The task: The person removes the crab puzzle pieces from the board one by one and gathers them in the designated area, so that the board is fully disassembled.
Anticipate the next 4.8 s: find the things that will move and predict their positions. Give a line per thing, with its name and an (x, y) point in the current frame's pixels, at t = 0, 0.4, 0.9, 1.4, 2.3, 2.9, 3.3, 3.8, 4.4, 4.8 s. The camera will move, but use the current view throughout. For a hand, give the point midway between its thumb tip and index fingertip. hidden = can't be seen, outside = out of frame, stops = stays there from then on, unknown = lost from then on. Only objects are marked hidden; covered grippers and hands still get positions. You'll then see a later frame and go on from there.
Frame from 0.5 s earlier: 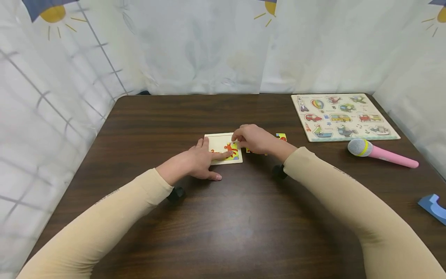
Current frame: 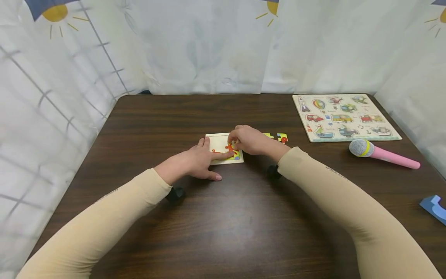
orange and yellow crab puzzle side piece: (231, 147) (232, 148) (232, 147) (239, 142) (283, 147) stops
right hand: (225, 147) (225, 147) (225, 146) (233, 140) (280, 145) (278, 147) (277, 148) (277, 149) (276, 149) (272, 145)

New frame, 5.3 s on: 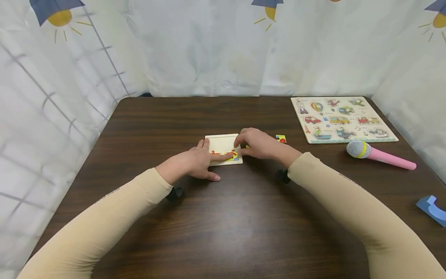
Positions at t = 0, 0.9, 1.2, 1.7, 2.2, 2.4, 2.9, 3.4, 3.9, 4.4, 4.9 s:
yellow corner puzzle piece with red crab legs: hidden (214, 156) (214, 156) (214, 156) (214, 155) (214, 155) (213, 155) (235, 146) (253, 158) (253, 161) (252, 163)
right hand: (231, 152) (227, 155) (223, 155) (209, 156) (207, 155) (208, 154) (207, 154) (229, 145) (248, 154) (246, 160) (245, 161)

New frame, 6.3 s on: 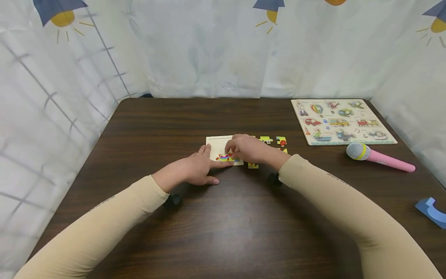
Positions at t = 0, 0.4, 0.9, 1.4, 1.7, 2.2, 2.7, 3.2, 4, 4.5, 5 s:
puzzle edge piece with purple and blue patch: (224, 157) (224, 158) (224, 157) (223, 157) (223, 156) (231, 153) (264, 155) (268, 163) stops
right hand: (223, 157) (221, 157) (221, 159) (219, 157) (218, 157) (227, 155) (260, 157) (264, 163) stops

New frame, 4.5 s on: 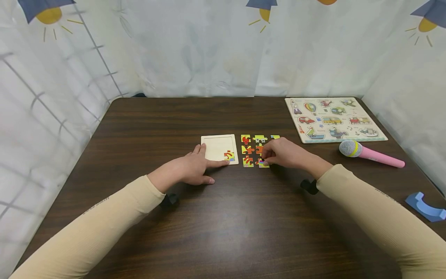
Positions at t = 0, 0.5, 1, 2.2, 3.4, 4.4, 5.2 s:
corner puzzle piece with red legs and blue patch: (229, 156) (229, 156) (229, 156) (228, 156) (233, 155) (280, 160) (280, 163)
right hand: (259, 164) (258, 164) (258, 164) (221, 157) (226, 152) (276, 157) (274, 162)

